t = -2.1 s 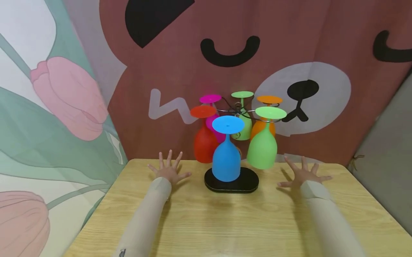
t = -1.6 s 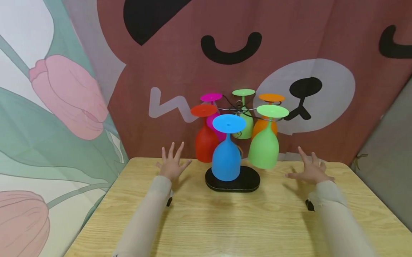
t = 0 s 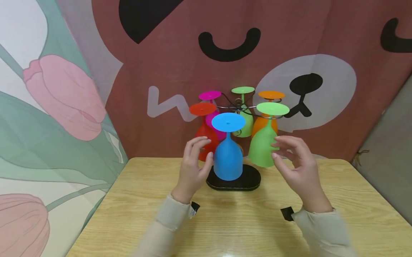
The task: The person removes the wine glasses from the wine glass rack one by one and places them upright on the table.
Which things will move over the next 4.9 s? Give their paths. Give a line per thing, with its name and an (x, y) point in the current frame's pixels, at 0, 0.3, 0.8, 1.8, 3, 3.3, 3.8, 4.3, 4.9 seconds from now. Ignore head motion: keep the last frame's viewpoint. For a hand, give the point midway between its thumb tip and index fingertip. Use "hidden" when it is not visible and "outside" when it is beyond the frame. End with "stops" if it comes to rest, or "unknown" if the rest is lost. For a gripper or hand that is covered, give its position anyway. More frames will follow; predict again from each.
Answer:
left hand: (212, 148) (219, 151) (222, 156) (222, 158) (222, 154) (224, 154) (228, 156) (229, 158) (226, 162)
right hand: (277, 149) (256, 158) (242, 156) (243, 159) (242, 160) (243, 160) (246, 159) (247, 160) (246, 163)

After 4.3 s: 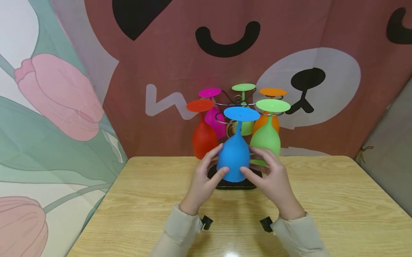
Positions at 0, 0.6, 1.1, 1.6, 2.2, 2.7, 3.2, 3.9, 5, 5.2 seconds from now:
blue plastic wine glass: (235, 151) (234, 154) (233, 156) (233, 162) (233, 161) (230, 162) (230, 161) (229, 160) (224, 166) (221, 168)
left hand: (228, 157) (225, 162) (223, 166) (224, 168) (224, 168) (224, 169) (222, 166) (212, 152) (217, 155) (216, 158)
right hand: (247, 159) (246, 163) (247, 166) (247, 159) (246, 156) (243, 162) (242, 162) (241, 161) (232, 169) (229, 171)

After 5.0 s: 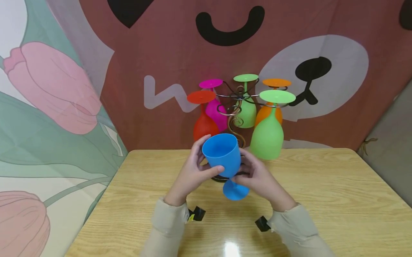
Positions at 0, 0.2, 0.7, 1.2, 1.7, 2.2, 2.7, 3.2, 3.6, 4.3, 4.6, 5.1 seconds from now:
blue plastic wine glass: (226, 161) (223, 162) (213, 168) (198, 170) (187, 169) (182, 164) (177, 160) (176, 156) (175, 152) (177, 149) (175, 148) (171, 147)
left hand: (218, 149) (217, 152) (210, 158) (196, 160) (185, 159) (180, 155) (179, 156) (176, 152) (175, 149) (175, 147) (173, 146) (168, 145)
right hand: (234, 163) (231, 165) (219, 173) (204, 181) (191, 179) (185, 174) (180, 169) (182, 167) (184, 173) (184, 176) (182, 178) (179, 176)

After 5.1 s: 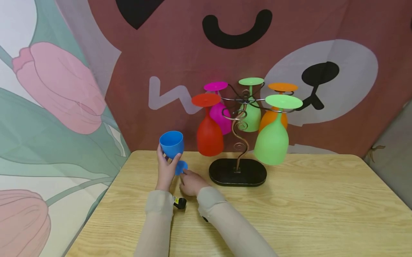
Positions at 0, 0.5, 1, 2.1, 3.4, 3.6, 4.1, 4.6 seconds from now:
left hand: (171, 147) (170, 147) (164, 145) (175, 143) (202, 146) stops
right hand: (181, 178) (183, 179) (183, 180) (215, 155) (223, 149) stops

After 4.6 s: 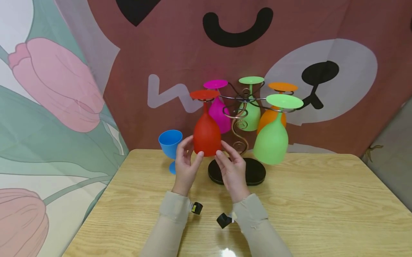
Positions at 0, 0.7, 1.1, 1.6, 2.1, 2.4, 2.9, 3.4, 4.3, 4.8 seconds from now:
red plastic wine glass: (207, 128) (206, 126) (207, 126) (207, 126) (211, 126) (212, 127) (209, 128) (200, 134) (199, 142) (205, 148)
left hand: (199, 145) (200, 143) (201, 143) (202, 142) (205, 142) (205, 144) (201, 144) (193, 142) (191, 142) (194, 147)
right hand: (221, 145) (223, 144) (223, 144) (223, 144) (225, 144) (226, 145) (225, 144) (221, 146) (225, 149) (231, 146)

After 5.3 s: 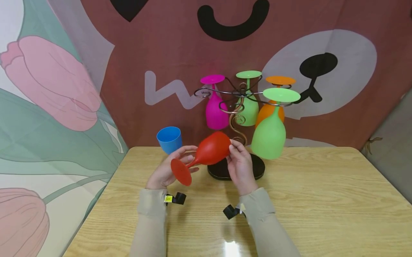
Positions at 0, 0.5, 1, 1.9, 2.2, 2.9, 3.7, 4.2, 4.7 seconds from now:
red plastic wine glass: (207, 153) (207, 160) (203, 163) (198, 159) (193, 160) (173, 165) (165, 167) stops
left hand: (197, 153) (201, 162) (200, 159) (194, 155) (189, 155) (166, 154) (156, 155) stops
right hand: (231, 143) (227, 145) (220, 147) (213, 147) (206, 150) (182, 158) (175, 162) stops

